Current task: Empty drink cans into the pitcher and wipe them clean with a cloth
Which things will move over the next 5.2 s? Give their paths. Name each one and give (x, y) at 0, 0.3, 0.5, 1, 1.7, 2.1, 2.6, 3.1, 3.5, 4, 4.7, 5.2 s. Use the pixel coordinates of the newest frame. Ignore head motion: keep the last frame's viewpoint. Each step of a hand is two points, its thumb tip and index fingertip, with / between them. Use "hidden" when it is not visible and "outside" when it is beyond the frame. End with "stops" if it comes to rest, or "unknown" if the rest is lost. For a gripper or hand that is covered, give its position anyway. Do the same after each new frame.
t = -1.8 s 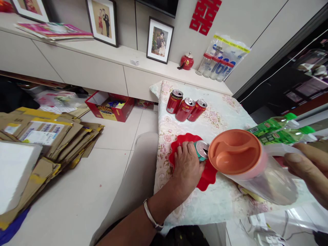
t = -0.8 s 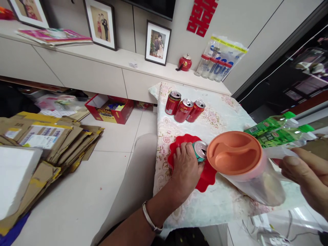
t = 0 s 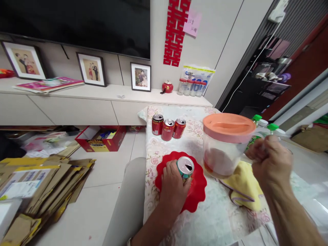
clear pitcher with orange lid: (225, 145) (213, 136) stops
green drink can: (184, 169) (184, 170) (183, 169) (183, 170) (184, 170) (179, 166) (180, 167) (181, 169) (184, 170) (184, 171) (188, 179) (191, 182)
yellow cloth: (245, 184) (245, 184) (245, 184) (245, 184) (228, 188) (209, 180) (207, 183) (206, 186) (209, 191) (212, 194) (218, 200) (215, 204)
left hand: (185, 176)/(180, 166) (184, 175)/(178, 164) (184, 176)/(179, 164) (184, 175)/(180, 166) (186, 176)/(180, 164) (183, 172)/(183, 166) (180, 172)/(182, 167) (186, 174)/(184, 168) (189, 176)/(183, 167) (189, 178)/(184, 161) (203, 190)/(187, 167) (205, 192)/(190, 170)
right hand: (261, 135)/(266, 151) (243, 133)/(238, 144) (237, 133)/(232, 144) (247, 162)/(249, 157) (239, 189)/(240, 183) (192, 172)/(188, 169) (192, 174)/(192, 177) (194, 165)/(192, 166) (200, 173)/(196, 174) (199, 177)/(195, 179) (209, 189)/(206, 182) (207, 181)/(198, 168)

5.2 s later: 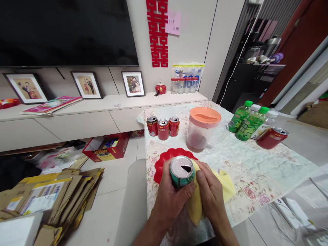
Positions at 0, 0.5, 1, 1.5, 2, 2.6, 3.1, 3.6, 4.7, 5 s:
green drink can: (182, 173) (179, 171) (180, 176) (177, 171) (177, 172) (173, 171) (178, 176) (183, 177) (184, 173) (180, 171)
yellow cloth: (205, 189) (199, 196) (197, 200) (194, 198) (194, 192) (192, 198) (196, 197) (200, 200) (199, 192) (197, 196)
left hand: (194, 180)/(181, 162) (192, 179)/(174, 155) (191, 185)/(177, 159) (189, 176)/(175, 162) (185, 178)/(176, 159) (182, 174)/(169, 158) (190, 184)/(178, 161) (190, 188)/(180, 162) (193, 186)/(181, 160) (189, 179)/(175, 158)
right hand: (197, 170)/(189, 159) (201, 185)/(194, 168) (197, 174)/(188, 162) (193, 180)/(188, 168) (193, 178)/(189, 164) (191, 179)/(185, 168) (195, 179)/(190, 167) (200, 175)/(193, 166) (199, 174)/(192, 160) (196, 175)/(191, 164)

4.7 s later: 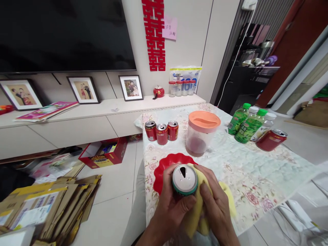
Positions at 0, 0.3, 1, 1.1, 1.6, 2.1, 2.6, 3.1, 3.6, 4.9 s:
green drink can: (184, 182) (181, 180) (181, 185) (180, 185) (183, 187) (182, 188) (183, 187) (185, 185) (178, 181) (177, 183)
yellow cloth: (201, 202) (199, 207) (200, 208) (199, 208) (203, 205) (225, 195) (200, 201) (206, 205) (205, 210) (225, 199)
left hand: (194, 196)/(181, 168) (190, 189)/(175, 165) (193, 199)/(176, 170) (192, 198)/(174, 167) (196, 195)/(181, 170) (193, 195)/(183, 173) (199, 198)/(182, 171) (193, 197)/(181, 168) (192, 193)/(175, 165) (192, 192)/(173, 167)
right hand: (201, 182)/(193, 167) (197, 183)/(191, 171) (198, 181)/(191, 171) (197, 180)/(190, 171) (205, 193)/(199, 180) (190, 184)/(186, 187) (205, 186)/(197, 185) (198, 180)/(190, 168) (195, 188)/(189, 174) (250, 189)/(251, 177)

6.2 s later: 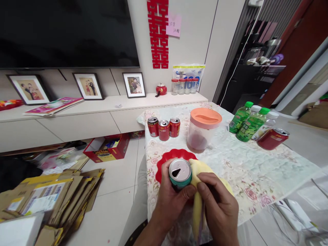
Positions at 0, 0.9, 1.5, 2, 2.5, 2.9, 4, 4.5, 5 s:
green drink can: (180, 175) (181, 176) (183, 180) (182, 177) (181, 177) (191, 184) (182, 176) (196, 188) (192, 186)
yellow cloth: (204, 188) (202, 188) (202, 188) (201, 186) (202, 183) (211, 181) (215, 188) (218, 193) (213, 192)
left hand: (195, 185)/(178, 163) (194, 185)/(176, 160) (197, 192)/(183, 167) (196, 184)/(179, 163) (196, 184)/(180, 164) (209, 199)/(189, 169) (197, 180)/(181, 164) (215, 202)/(193, 170) (209, 197)/(186, 165)
right hand: (199, 182)/(197, 181) (198, 178)/(195, 177) (202, 179)/(195, 168) (200, 177)/(193, 172) (200, 184)/(197, 167) (211, 181)/(194, 170) (193, 196)/(199, 169) (211, 188)/(198, 179) (209, 175)/(195, 186)

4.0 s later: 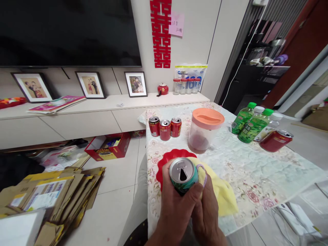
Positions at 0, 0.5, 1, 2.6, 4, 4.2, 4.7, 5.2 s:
green drink can: (183, 176) (197, 189) (193, 187) (170, 171) (173, 172) (180, 174) (192, 183) (186, 180)
yellow cloth: (216, 189) (219, 194) (215, 194) (210, 199) (209, 196) (210, 203) (211, 196) (214, 201)
red scalloped plate: (179, 175) (179, 175) (179, 175) (183, 168) (176, 162) stops
left hand: (198, 181)/(182, 165) (217, 204)/(194, 170) (211, 199)/(187, 166) (181, 170)/(166, 158) (186, 174)/(172, 160) (194, 181)/(177, 160) (202, 196)/(190, 167) (197, 189)/(181, 167)
right hand: (194, 197)/(200, 169) (212, 190)/(198, 179) (210, 177)/(196, 187) (190, 211)/(187, 215) (212, 175)/(208, 168) (218, 184)/(215, 172) (210, 180)/(200, 168) (204, 178)/(197, 170)

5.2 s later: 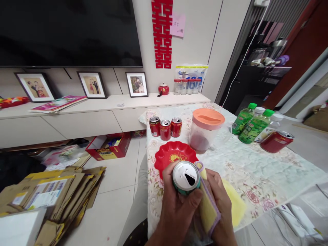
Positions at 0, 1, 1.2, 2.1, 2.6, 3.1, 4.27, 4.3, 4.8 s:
green drink can: (186, 180) (184, 181) (187, 182) (183, 178) (184, 179) (191, 187) (178, 174) (178, 174) (174, 172)
yellow cloth: (214, 201) (212, 202) (211, 203) (207, 206) (202, 207) (204, 187) (202, 206) (201, 206) (205, 206)
left hand: (197, 189)/(181, 167) (197, 190)/(179, 164) (198, 189)/(182, 163) (193, 187)/(180, 165) (196, 189)/(182, 164) (209, 201)/(194, 171) (188, 180)/(176, 162) (188, 179)/(177, 162) (180, 175)/(173, 159)
right hand: (204, 178)/(197, 170) (200, 183)/(194, 170) (206, 187)/(204, 169) (200, 186)/(196, 172) (205, 187)/(198, 174) (203, 184)/(194, 177) (196, 183)/(191, 172) (196, 185)/(191, 171) (192, 180)/(186, 175)

